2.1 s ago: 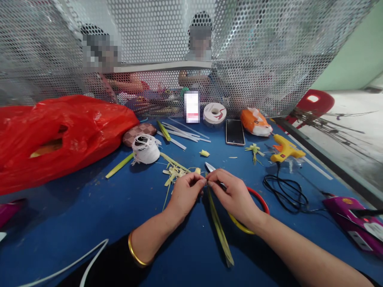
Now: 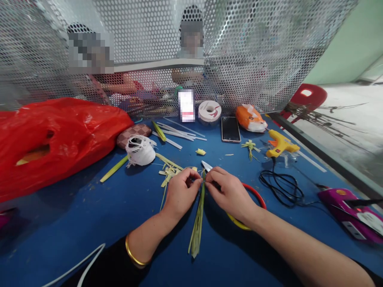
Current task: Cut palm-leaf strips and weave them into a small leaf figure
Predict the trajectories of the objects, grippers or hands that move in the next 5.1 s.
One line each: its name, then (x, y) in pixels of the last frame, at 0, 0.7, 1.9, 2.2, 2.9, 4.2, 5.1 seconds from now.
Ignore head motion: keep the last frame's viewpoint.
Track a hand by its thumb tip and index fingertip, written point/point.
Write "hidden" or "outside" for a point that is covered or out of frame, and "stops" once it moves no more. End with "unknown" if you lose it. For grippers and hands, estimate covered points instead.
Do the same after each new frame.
green palm-leaf strip figure: (199, 215) (200, 212) (193, 219) (190, 222) (188, 224) (186, 219) (187, 217)
left hand: (201, 180)/(200, 181) (205, 179)/(203, 181) (209, 180)/(204, 182) (210, 186)/(208, 188) (208, 195)/(211, 199) (207, 181)/(205, 186) (207, 188)/(203, 187)
right hand: (210, 184)/(209, 190) (209, 186)/(209, 194) (211, 181)/(215, 188) (210, 180)/(213, 187) (209, 182)/(210, 187) (209, 182)/(209, 187) (207, 194)/(210, 200)

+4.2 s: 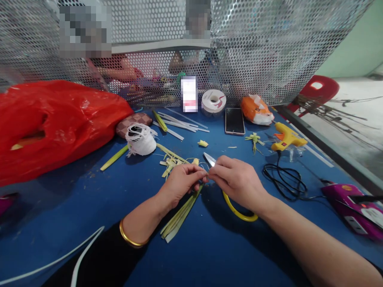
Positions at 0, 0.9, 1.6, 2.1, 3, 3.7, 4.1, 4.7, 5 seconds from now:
green palm-leaf strip figure: (186, 209) (187, 207) (203, 181) (202, 181) (199, 179) (193, 181) (192, 180) (185, 199) (185, 199)
left hand: (209, 172)/(206, 177) (208, 179)/(205, 178) (202, 176)/(206, 179) (201, 174)/(206, 177) (204, 171)/(203, 174) (202, 165)/(196, 167) (198, 164)/(194, 166) stops
right hand: (211, 173)/(211, 178) (209, 185)/(211, 191) (212, 176)/(204, 172) (209, 178)/(202, 170) (211, 170)/(210, 177) (211, 177)/(208, 184) (209, 184)/(207, 193) (206, 185)/(207, 194) (208, 185)/(210, 194)

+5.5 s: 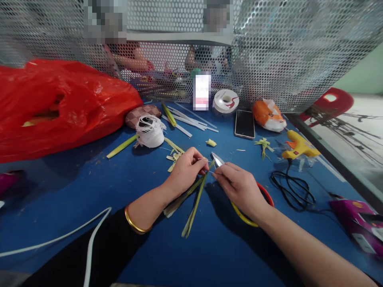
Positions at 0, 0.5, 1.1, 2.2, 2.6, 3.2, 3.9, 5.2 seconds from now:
left hand: (209, 159)/(204, 162) (211, 166)/(209, 169) (214, 167)/(206, 165) (219, 174)/(214, 174) (218, 170)/(211, 170) (218, 172)/(210, 172) (219, 175)/(209, 172) (209, 170)/(213, 171)
right hand: (217, 174)/(218, 181) (220, 178)/(226, 186) (218, 171)/(220, 180) (219, 173)/(216, 177) (219, 171)/(219, 176) (219, 167)/(222, 173) (217, 169)/(219, 176) (217, 171)/(217, 175)

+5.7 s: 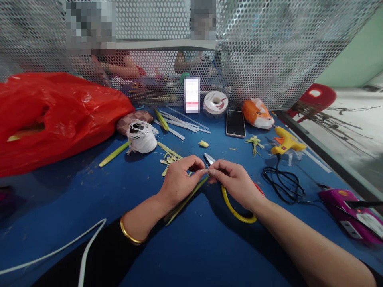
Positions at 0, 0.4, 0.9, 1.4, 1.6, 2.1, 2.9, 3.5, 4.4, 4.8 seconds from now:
green palm-leaf strip figure: (189, 199) (203, 176) (181, 209) (193, 205) (193, 207) (194, 198) (194, 196) (200, 167) (206, 168) (203, 166)
left hand: (203, 170)/(205, 171) (204, 170)/(205, 175) (211, 180)/(213, 187) (213, 177)/(208, 179) (214, 178)/(209, 180) (206, 162)/(207, 161) (215, 178)/(212, 183) (200, 168)/(202, 153) (202, 171)/(209, 155) (199, 168)/(205, 158)
right hand: (208, 170)/(209, 175) (212, 167)/(213, 172) (216, 163)/(219, 169) (213, 165)/(218, 173) (212, 166)/(218, 174) (217, 159)/(220, 167) (223, 156)/(221, 162) (215, 161)/(214, 160) (209, 168)/(212, 173) (212, 167)/(214, 170)

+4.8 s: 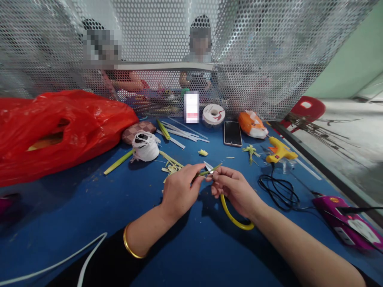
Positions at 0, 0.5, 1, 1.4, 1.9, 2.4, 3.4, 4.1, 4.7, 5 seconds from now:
green palm-leaf strip figure: (203, 174) (200, 171) (192, 175) (183, 166) (172, 170) (155, 194) (163, 191) (166, 195) stops
red and yellow scissors: (227, 197) (227, 197) (227, 197) (227, 192) (229, 185) (210, 198) (201, 213) stops
left hand: (199, 176)/(205, 166) (205, 172)/(210, 171) (201, 164)/(201, 173) (188, 158)/(193, 163) (182, 159)/(187, 157) (175, 165)/(177, 162) (171, 159)/(178, 159) (176, 163)/(181, 160) stops
right hand: (211, 175)/(214, 178) (210, 177)/(209, 178) (207, 184)/(210, 191) (238, 200)/(229, 187) (231, 192)/(225, 174) (216, 199)/(199, 188) (206, 209)/(187, 206) (199, 206)/(185, 205) (197, 209)/(185, 211) (194, 213)/(184, 209)

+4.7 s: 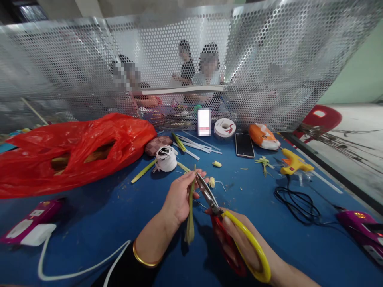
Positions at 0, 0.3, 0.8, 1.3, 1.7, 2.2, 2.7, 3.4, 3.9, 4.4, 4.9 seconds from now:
green palm-leaf strip figure: (191, 204) (191, 204) (191, 204) (193, 205) (193, 201) (195, 199) (193, 197) (198, 178) (195, 173) (193, 181) (196, 209)
red and yellow scissors: (223, 219) (223, 218) (221, 218) (224, 217) (226, 217) (228, 215) (232, 214) (234, 213) (231, 215) (229, 217) (238, 212)
left hand: (196, 173)/(201, 170) (196, 172)/(201, 171) (195, 172)/(200, 172) (196, 171)/(200, 172) (197, 172)/(199, 171) (201, 172)/(203, 170) (208, 180)/(207, 183) (209, 180)/(208, 177) (200, 175)/(198, 171) (202, 178)/(205, 174) (200, 174)/(200, 178)
right hand: (221, 214)/(207, 217) (219, 218)/(206, 216) (217, 226)/(207, 212) (218, 219)/(209, 213) (222, 216)/(209, 215) (227, 212)/(210, 212) (232, 202)/(214, 212) (234, 201)/(215, 211) (231, 209)/(214, 209) (230, 219)/(213, 211) (252, 203)/(221, 205)

